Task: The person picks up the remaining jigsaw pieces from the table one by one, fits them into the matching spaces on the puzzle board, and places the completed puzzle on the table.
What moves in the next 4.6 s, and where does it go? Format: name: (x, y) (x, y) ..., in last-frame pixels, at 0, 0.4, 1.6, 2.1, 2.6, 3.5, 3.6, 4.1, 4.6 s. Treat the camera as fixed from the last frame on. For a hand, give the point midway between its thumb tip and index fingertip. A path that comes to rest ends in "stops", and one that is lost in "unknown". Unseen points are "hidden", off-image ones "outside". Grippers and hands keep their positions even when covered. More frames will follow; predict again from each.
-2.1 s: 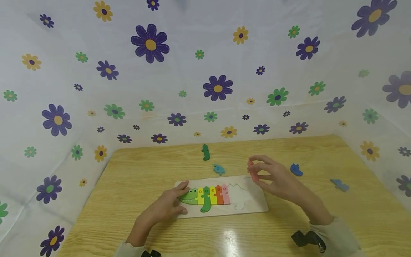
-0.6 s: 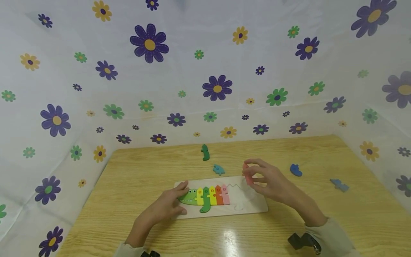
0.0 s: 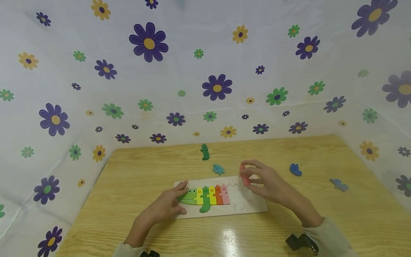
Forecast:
dark pink puzzle piece: (244, 176) (243, 178) (239, 182) (237, 185) (236, 187) (232, 191) stops
right hand: (244, 180) (242, 181) (239, 186) (237, 187) (235, 191) (232, 194) stops

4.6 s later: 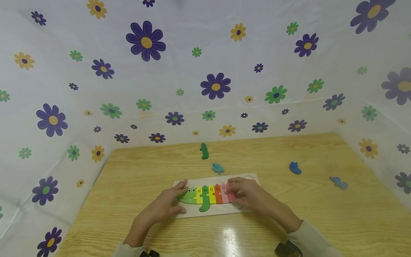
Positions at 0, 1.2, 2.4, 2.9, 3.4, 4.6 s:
right hand: (229, 195) (229, 196) (226, 174) (223, 170) (221, 164) (215, 156)

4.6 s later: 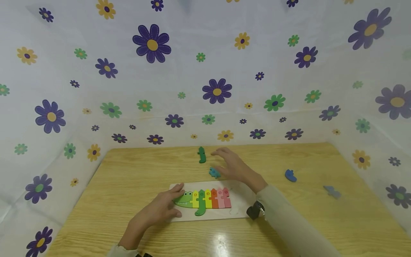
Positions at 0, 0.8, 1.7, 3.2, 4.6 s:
dark green leg puzzle piece: (202, 155) (202, 155) (202, 155) (202, 155) (215, 157)
right hand: (213, 160) (209, 159) (205, 157) (199, 156) (212, 158)

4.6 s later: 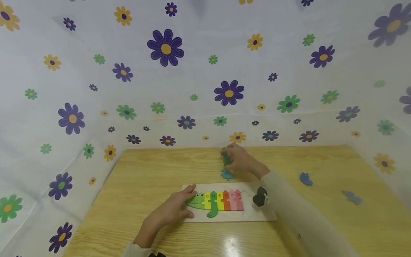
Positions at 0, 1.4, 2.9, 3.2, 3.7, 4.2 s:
dark green leg puzzle piece: (226, 158) (232, 156) (236, 159) (238, 159) (242, 159) (245, 161)
right hand: (223, 160) (229, 160) (234, 162) (235, 163) (239, 163) (243, 163)

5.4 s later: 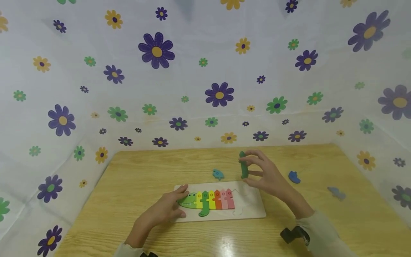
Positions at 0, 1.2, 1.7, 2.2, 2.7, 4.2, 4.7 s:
dark green leg puzzle piece: (244, 166) (249, 172) (249, 176) (248, 179) (246, 184) (244, 192) (243, 193)
right hand: (242, 170) (247, 176) (247, 179) (246, 182) (245, 187) (242, 195) (241, 196)

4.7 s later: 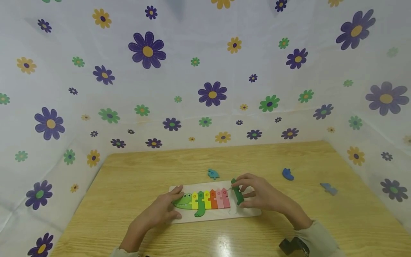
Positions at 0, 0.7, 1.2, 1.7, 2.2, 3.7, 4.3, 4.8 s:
dark green leg puzzle piece: (238, 192) (235, 194) (234, 195) (233, 197) (233, 199) stops
right hand: (236, 195) (234, 196) (232, 197) (231, 199) (231, 201) stops

